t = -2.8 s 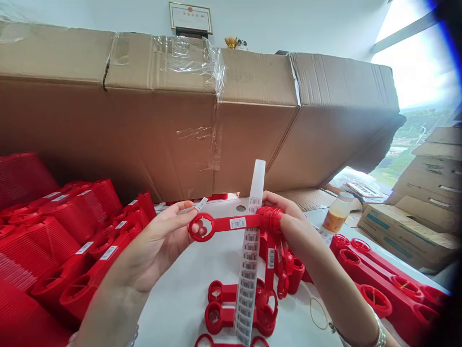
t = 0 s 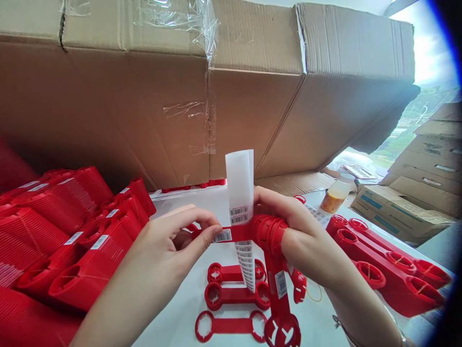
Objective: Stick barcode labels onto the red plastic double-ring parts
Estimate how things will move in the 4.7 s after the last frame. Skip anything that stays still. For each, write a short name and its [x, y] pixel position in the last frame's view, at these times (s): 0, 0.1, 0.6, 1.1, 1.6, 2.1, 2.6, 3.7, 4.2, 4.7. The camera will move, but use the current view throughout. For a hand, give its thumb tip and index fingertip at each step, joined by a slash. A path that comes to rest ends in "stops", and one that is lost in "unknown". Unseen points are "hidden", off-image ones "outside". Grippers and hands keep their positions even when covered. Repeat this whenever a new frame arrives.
strip of barcode labels: [242, 220] [242, 219] [242, 220] [257, 191] [278, 211] [285, 198] [283, 216] [253, 216] [226, 223] [227, 209]
bunch of red double-ring parts: [269, 243] [269, 242] [269, 242] [267, 235] [259, 241] [263, 237] [264, 241] [276, 251] [252, 263] [251, 255]
barcode label: [222, 235] [222, 235] [224, 233] [225, 220] [220, 218] [223, 213] [226, 215] [275, 283] [248, 296] [242, 277]
left hand: [226, 222]/[223, 235] [227, 223]/[224, 235] [223, 222]/[216, 220] [209, 208]/[193, 202] [233, 212]/[207, 197] [200, 206]/[203, 197] [220, 200]/[202, 200] [215, 219]/[204, 210] [225, 209]/[206, 203] [221, 212]/[216, 214]
right hand: [247, 224]/[229, 211] [247, 225]/[229, 212] [249, 227]/[230, 210] [253, 215]/[236, 196] [249, 212]/[252, 217] [254, 208]/[255, 209] [246, 213]/[255, 212] [262, 219]/[252, 215] [248, 239]/[237, 240] [249, 228]/[236, 229]

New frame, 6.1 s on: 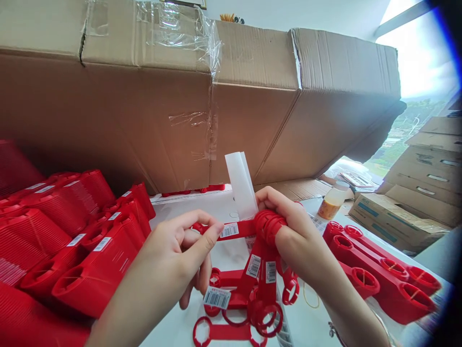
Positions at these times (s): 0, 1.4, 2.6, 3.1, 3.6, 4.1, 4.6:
strip of barcode labels: [245, 204] [252, 200] [258, 202] [257, 221] [251, 217] stops
bunch of red double-ring parts: [265, 246] [265, 242] [264, 236] [273, 237] [270, 255] stops
barcode label: [253, 266] [254, 255] [256, 252] hidden hidden hidden hidden
barcode label: [230, 229] [233, 219] [237, 217] [266, 254] [262, 273] [262, 279] [259, 280]
barcode label: [217, 298] [166, 165] [178, 181] [179, 178] [225, 226] [228, 231] [228, 229]
left hand: [228, 227]/[221, 247] [201, 208]/[152, 201] [185, 192]/[165, 198] [197, 205]/[163, 187] [216, 223]/[208, 225] [224, 227]/[218, 232] [223, 222]/[210, 223]
right hand: [260, 220]/[252, 218] [260, 213]/[258, 209] [263, 206]/[262, 200] [264, 212]/[263, 199] [258, 220]/[249, 210] [257, 221]/[251, 218] [256, 222]/[250, 217]

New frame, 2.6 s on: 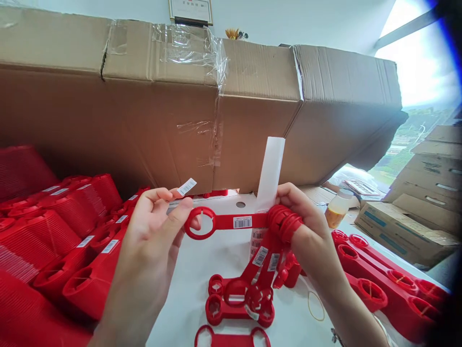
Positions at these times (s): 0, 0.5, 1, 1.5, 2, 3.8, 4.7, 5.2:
strip of barcode labels: [263, 207] [262, 226] [255, 222] [253, 223] [253, 222] [182, 263] [201, 242] [201, 242]
bunch of red double-ring parts: [269, 241] [278, 242] [275, 260] [275, 263] [274, 263] [269, 232] [262, 243] [256, 249]
barcode label: [243, 222] [270, 259] [267, 278] [266, 283] [264, 284] hidden hidden hidden
barcode label: [187, 186] [188, 183] [231, 230] [233, 235] [233, 234] hidden hidden hidden
left hand: [193, 196]/[175, 202] [205, 209]/[173, 192] [222, 227]/[214, 229] [229, 231]/[223, 236] [228, 226]/[215, 227] [204, 234]/[197, 242] [267, 267]/[270, 245] [278, 290]/[275, 257]
right hand: [267, 212]/[267, 206] [268, 217]/[267, 204] [263, 225]/[254, 215] [261, 227]/[256, 223] [260, 227]/[254, 222] [278, 214]/[260, 208] [253, 222]/[247, 221] [247, 222]/[242, 219]

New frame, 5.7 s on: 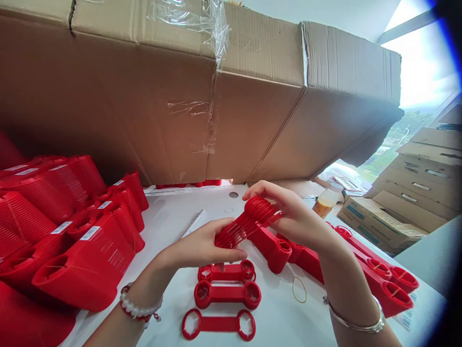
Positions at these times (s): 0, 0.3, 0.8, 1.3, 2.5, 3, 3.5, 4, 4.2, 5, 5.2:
strip of barcode labels: [189, 231] [189, 231] [189, 231] [189, 231] [189, 231] [158, 270] [162, 256] [209, 196] [209, 185] [238, 198] [238, 199]
bunch of red double-ring parts: [245, 223] [245, 220] [242, 226] [245, 225] [217, 231] [210, 240] [218, 241] stops
left hand: [251, 256]/[246, 244] [246, 240]/[239, 248] [249, 239]/[236, 253] [249, 237]/[235, 253] [220, 214]/[216, 226] [196, 229]/[188, 229] [193, 231]/[190, 229] [217, 205]/[218, 194] [218, 201]/[219, 195] [233, 207]/[227, 201] [234, 205]/[226, 194]
right hand: [259, 214]/[252, 207] [259, 209]/[252, 204] [250, 199]/[262, 210] [256, 203]/[263, 210] [232, 228]/[221, 230] [215, 243]/[216, 237] [219, 226]/[215, 227] [211, 208]/[204, 201] [215, 206]/[207, 196] [239, 187]/[232, 185] [238, 186]/[235, 184]

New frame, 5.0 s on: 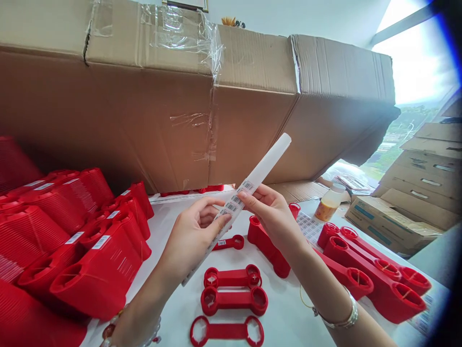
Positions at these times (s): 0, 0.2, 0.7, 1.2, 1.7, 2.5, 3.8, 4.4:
strip of barcode labels: [237, 202] [237, 203] [232, 200] [230, 208] [240, 202] [244, 193] [275, 182] [317, 187]
left hand: [234, 211]/[229, 206] [236, 209]/[228, 198] [233, 212]/[221, 204] [239, 216]/[227, 209] [235, 215]/[224, 212] [233, 215]/[228, 224] [232, 227]/[225, 218] [225, 285]/[230, 254]
right hand: [239, 191]/[233, 190] [239, 190]/[235, 189] [239, 192]/[236, 193] [242, 189]/[238, 188] [248, 185]/[245, 184] [262, 179]/[261, 177] [292, 164]/[291, 164] [319, 156]/[314, 162]

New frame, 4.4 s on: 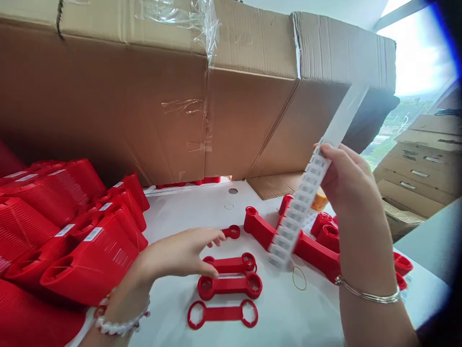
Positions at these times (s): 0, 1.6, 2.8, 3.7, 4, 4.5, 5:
strip of barcode labels: [315, 173] [324, 185] [293, 196] [248, 220] [233, 209] [211, 182] [198, 192]
stack of red double-ring parts: [230, 265] [235, 258] [231, 258] [237, 257] [221, 248] [203, 230] [193, 241]
left hand: [221, 273]/[226, 244] [238, 266]/[232, 261] [235, 268]/[229, 263] [261, 259]/[259, 264] [250, 243]/[247, 253] [228, 226]/[225, 220] [185, 177]/[185, 182]
right hand: [316, 145]/[311, 152] [312, 149]/[308, 161] [279, 165]/[279, 177] [241, 191]/[233, 199] [241, 199]/[224, 192] [221, 214]/[223, 219] [208, 226]/[214, 231]

